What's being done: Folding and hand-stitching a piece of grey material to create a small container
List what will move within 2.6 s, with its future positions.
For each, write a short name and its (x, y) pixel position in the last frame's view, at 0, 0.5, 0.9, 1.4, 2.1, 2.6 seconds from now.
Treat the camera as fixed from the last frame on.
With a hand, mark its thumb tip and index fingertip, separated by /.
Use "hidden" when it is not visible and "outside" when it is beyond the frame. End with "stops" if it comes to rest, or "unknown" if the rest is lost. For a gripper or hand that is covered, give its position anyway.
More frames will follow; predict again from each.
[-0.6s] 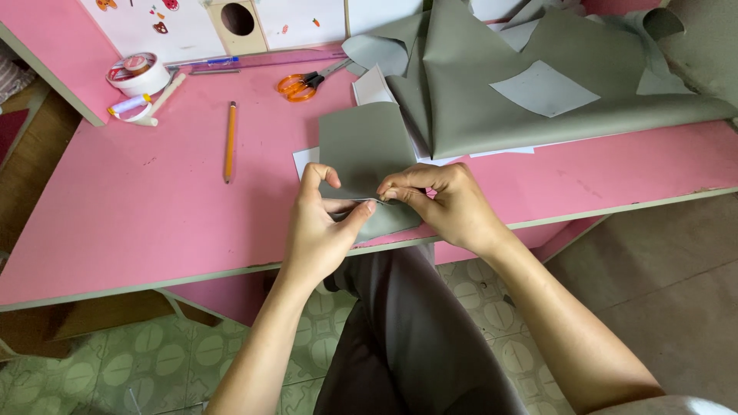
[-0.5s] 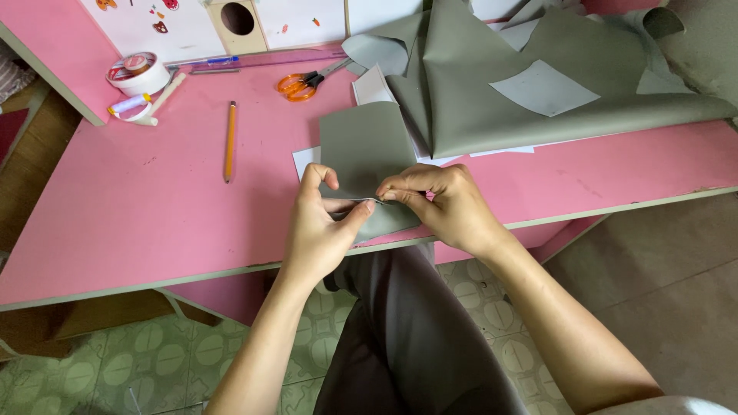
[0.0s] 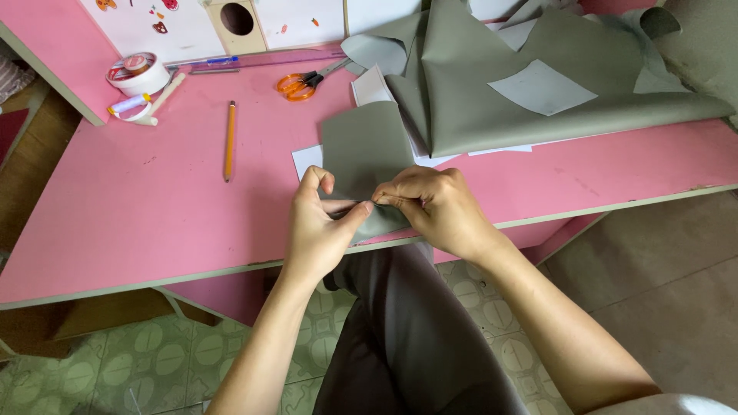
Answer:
folded grey material piece with white backing: (364, 160) (366, 161) (364, 153) (355, 179) (512, 148) (577, 185)
left hand: (366, 206)/(333, 192) (367, 210)/(343, 192) (366, 219)/(357, 166) (525, 285)/(559, 308) (463, 250)/(524, 214) (506, 212)/(562, 220)
right hand: (381, 196)/(371, 195) (387, 191)/(381, 190) (404, 187)/(397, 188) (485, 261)/(449, 243) (490, 235)/(493, 254) (487, 247)/(480, 253)

